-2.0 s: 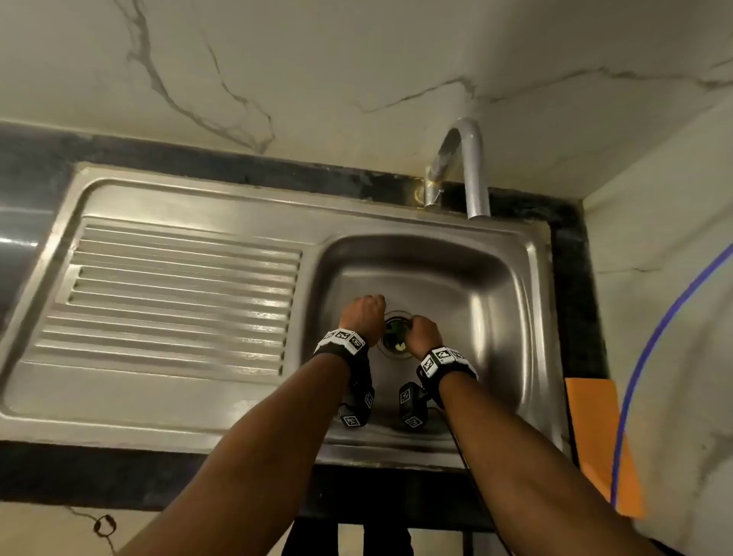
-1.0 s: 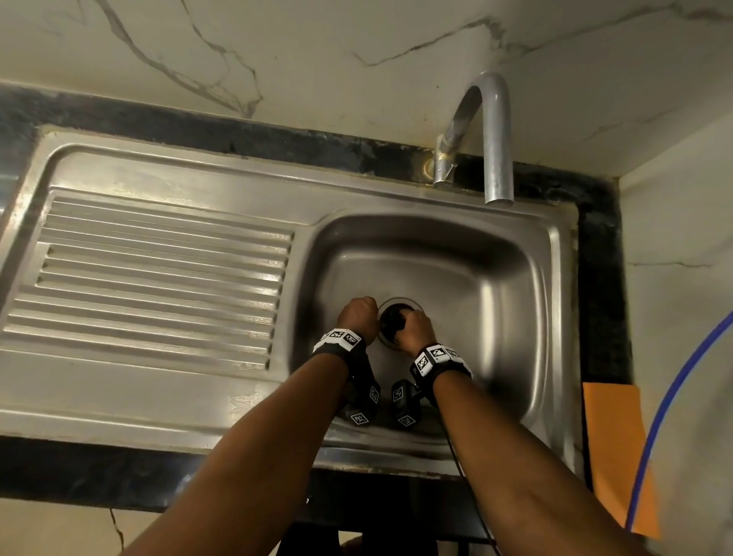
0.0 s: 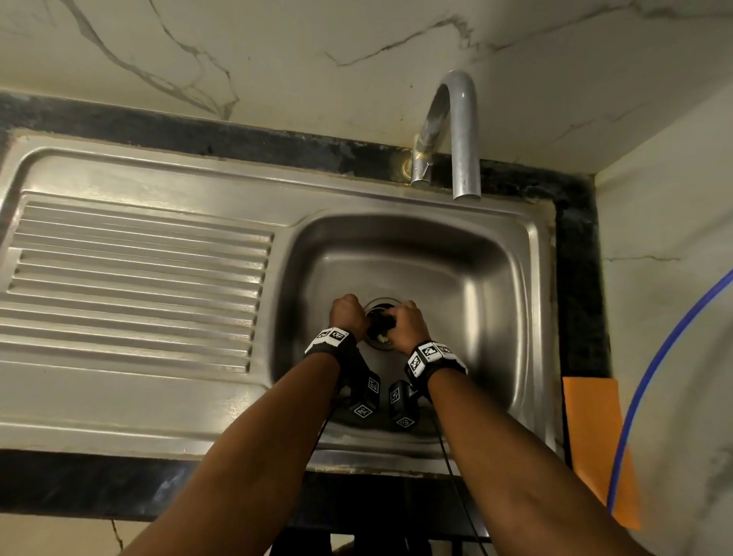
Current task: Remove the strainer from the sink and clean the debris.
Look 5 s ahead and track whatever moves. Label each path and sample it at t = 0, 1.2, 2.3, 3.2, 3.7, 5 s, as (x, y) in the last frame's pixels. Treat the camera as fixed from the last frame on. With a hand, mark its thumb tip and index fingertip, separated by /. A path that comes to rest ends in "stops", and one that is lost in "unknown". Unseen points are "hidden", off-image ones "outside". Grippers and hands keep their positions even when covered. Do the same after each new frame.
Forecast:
round metal sink strainer: (381, 321) (382, 339) (365, 348) (228, 401) (102, 550) outside
green vegetable scraps: (380, 321) (382, 341) (349, 352) hidden hidden outside
left hand: (375, 316)/(359, 321) (359, 333)/(363, 330) (341, 338)/(348, 338) (220, 400)/(234, 400) outside/(119, 537) outside
right hand: (388, 334)/(380, 322) (414, 332)/(400, 312) (354, 371)/(352, 332) (212, 421)/(248, 395) outside/(104, 529) outside

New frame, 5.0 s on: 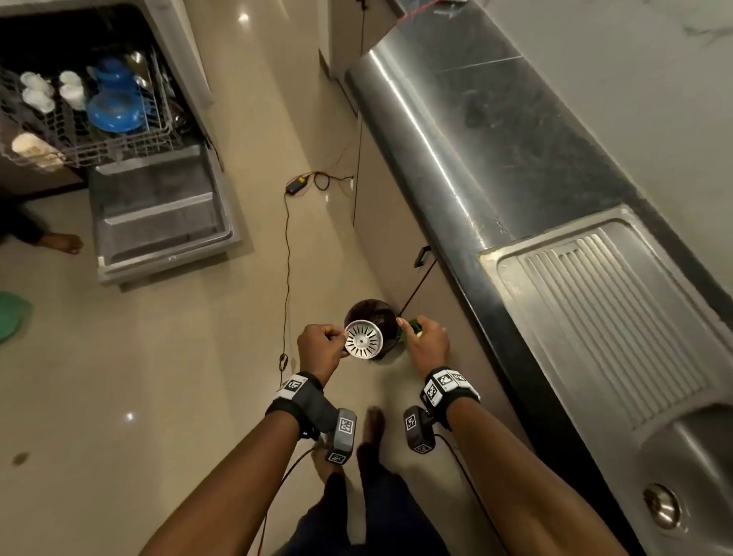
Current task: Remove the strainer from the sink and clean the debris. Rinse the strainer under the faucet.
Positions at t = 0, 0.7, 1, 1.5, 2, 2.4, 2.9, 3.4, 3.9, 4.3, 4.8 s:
round metal sink strainer: (363, 339) (349, 326) (354, 325) (352, 325) (347, 299) (355, 264) (449, 274) (651, 384) outside outside outside
green vegetable scraps: (412, 328) (383, 304) (376, 307) (366, 317) hidden hidden hidden hidden hidden hidden hidden
left hand: (346, 337)/(347, 339) (336, 329)/(336, 329) (344, 329)/(344, 329) (342, 328)/(342, 329) (333, 301)/(331, 300) (337, 263)/(337, 262) (431, 268)/(432, 269) (630, 372)/(626, 371) outside outside outside
right hand: (402, 319)/(411, 333) (380, 301)/(385, 306) (377, 304)/(380, 309) (379, 312)/(379, 318) (369, 292)/(369, 302) (378, 258)/(378, 275) (466, 284)/(468, 300) (666, 401)/(672, 418) outside outside outside

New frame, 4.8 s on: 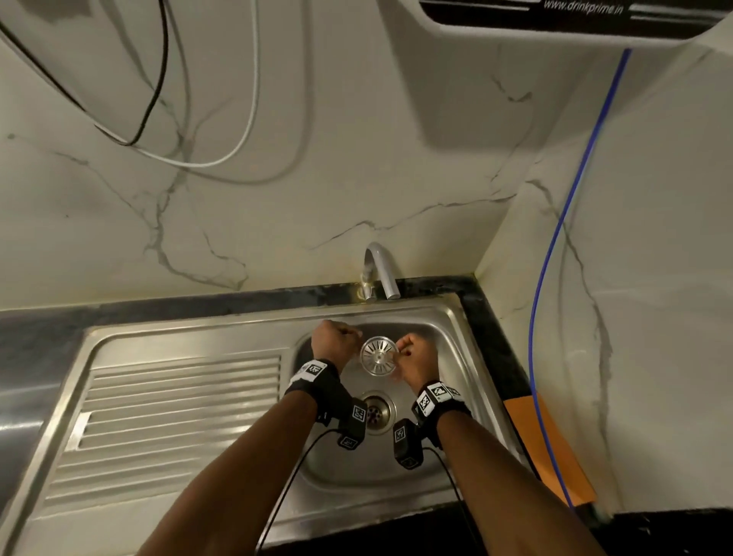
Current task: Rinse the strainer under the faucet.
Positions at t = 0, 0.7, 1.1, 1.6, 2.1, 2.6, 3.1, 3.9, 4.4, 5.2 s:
round metal sink strainer: (379, 355) (391, 353) (384, 351) (378, 350) (376, 349) (384, 346) (379, 344) (378, 340) stops
left hand: (359, 336)/(360, 341) (371, 289)/(367, 289) (368, 293)/(369, 292) (364, 294)/(364, 292) (367, 317)/(361, 323) (369, 336)/(369, 341) (362, 329)/(364, 338) (361, 328)/(365, 334) (363, 322)/(370, 331) (376, 317)/(370, 321)
right hand: (397, 359)/(399, 353) (406, 353)/(407, 347) (399, 351)/(400, 347) (393, 351)/(394, 346) (391, 350)/(393, 345) (395, 341)/(395, 337) (378, 327)/(377, 328) (388, 328)/(386, 334) stops

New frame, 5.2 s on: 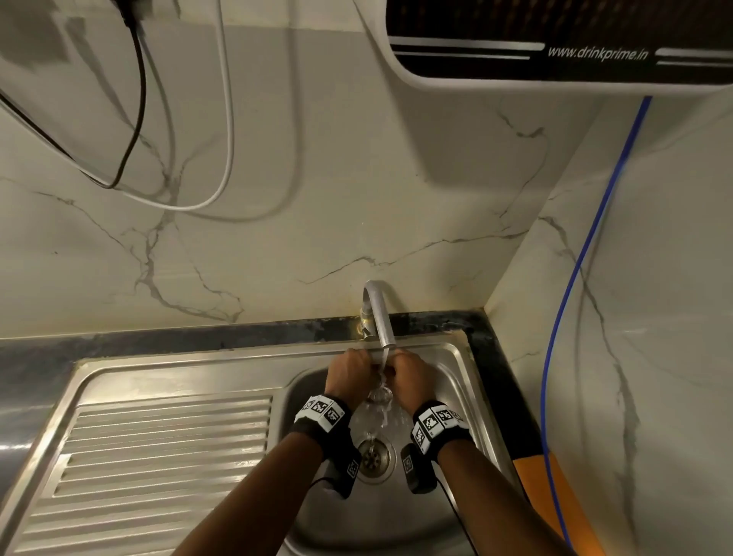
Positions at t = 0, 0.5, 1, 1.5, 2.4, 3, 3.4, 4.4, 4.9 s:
left hand: (373, 361)/(367, 365) (375, 364)/(372, 371) (365, 368)/(365, 382) (366, 360)/(369, 367) (376, 361)/(376, 367) (377, 360)/(376, 364) (371, 365)/(376, 382) (369, 364)/(370, 380) (355, 370)/(357, 381)
right hand: (386, 369)/(382, 374) (393, 367)/(392, 377) (393, 367)/(391, 368) (395, 366)/(392, 375) (388, 362)/(385, 360) (389, 363)/(388, 362) (396, 388)/(394, 366) (379, 410)/(373, 372) (387, 414)/(367, 385)

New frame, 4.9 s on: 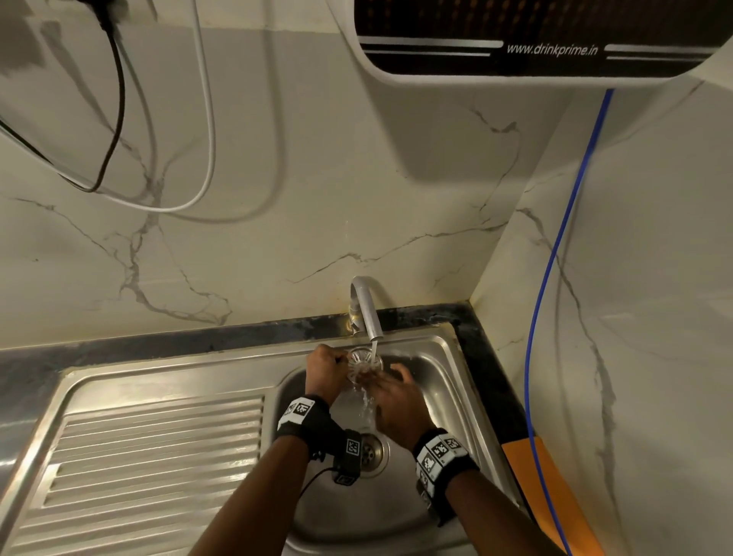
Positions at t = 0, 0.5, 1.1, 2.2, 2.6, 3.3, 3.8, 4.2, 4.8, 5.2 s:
left hand: (345, 365)/(348, 376) (343, 369)/(348, 381) (348, 366)/(353, 378) (355, 364)/(359, 377) (354, 363)/(359, 372) (365, 362)/(366, 369) (356, 368)/(362, 367) (355, 371)/(365, 369) (350, 366)/(361, 364) (349, 371)/(360, 366)
right hand: (378, 406)/(357, 378) (369, 413)/(346, 375) (370, 406)/(351, 368) (374, 406)/(358, 369) (385, 393)/(370, 366) (374, 368)/(366, 366) (359, 359)/(361, 357) (381, 354)/(377, 352) (367, 354)/(370, 348) (380, 353)/(376, 344)

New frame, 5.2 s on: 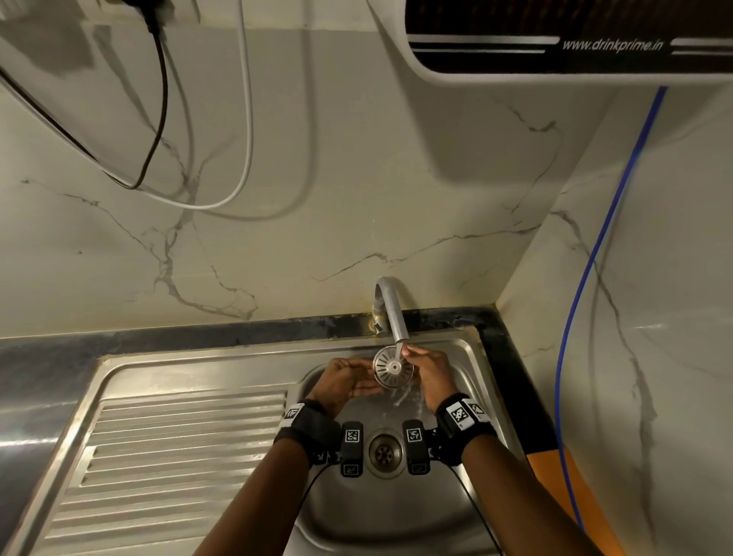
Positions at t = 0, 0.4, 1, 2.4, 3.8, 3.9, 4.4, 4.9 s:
left hand: (372, 371)/(383, 367) (384, 360)/(391, 363) (382, 358)/(389, 363) (379, 360)/(390, 361) (381, 354)/(383, 361) (375, 353)/(382, 357) (385, 364)/(390, 365) (385, 367)/(391, 369)
right hand: (404, 355)/(400, 346) (396, 362)/(390, 346) (385, 381)/(389, 338) (387, 384)/(382, 339) (388, 362)/(392, 358) (393, 361)/(394, 357) (389, 362)/(396, 359) (387, 366)/(399, 369)

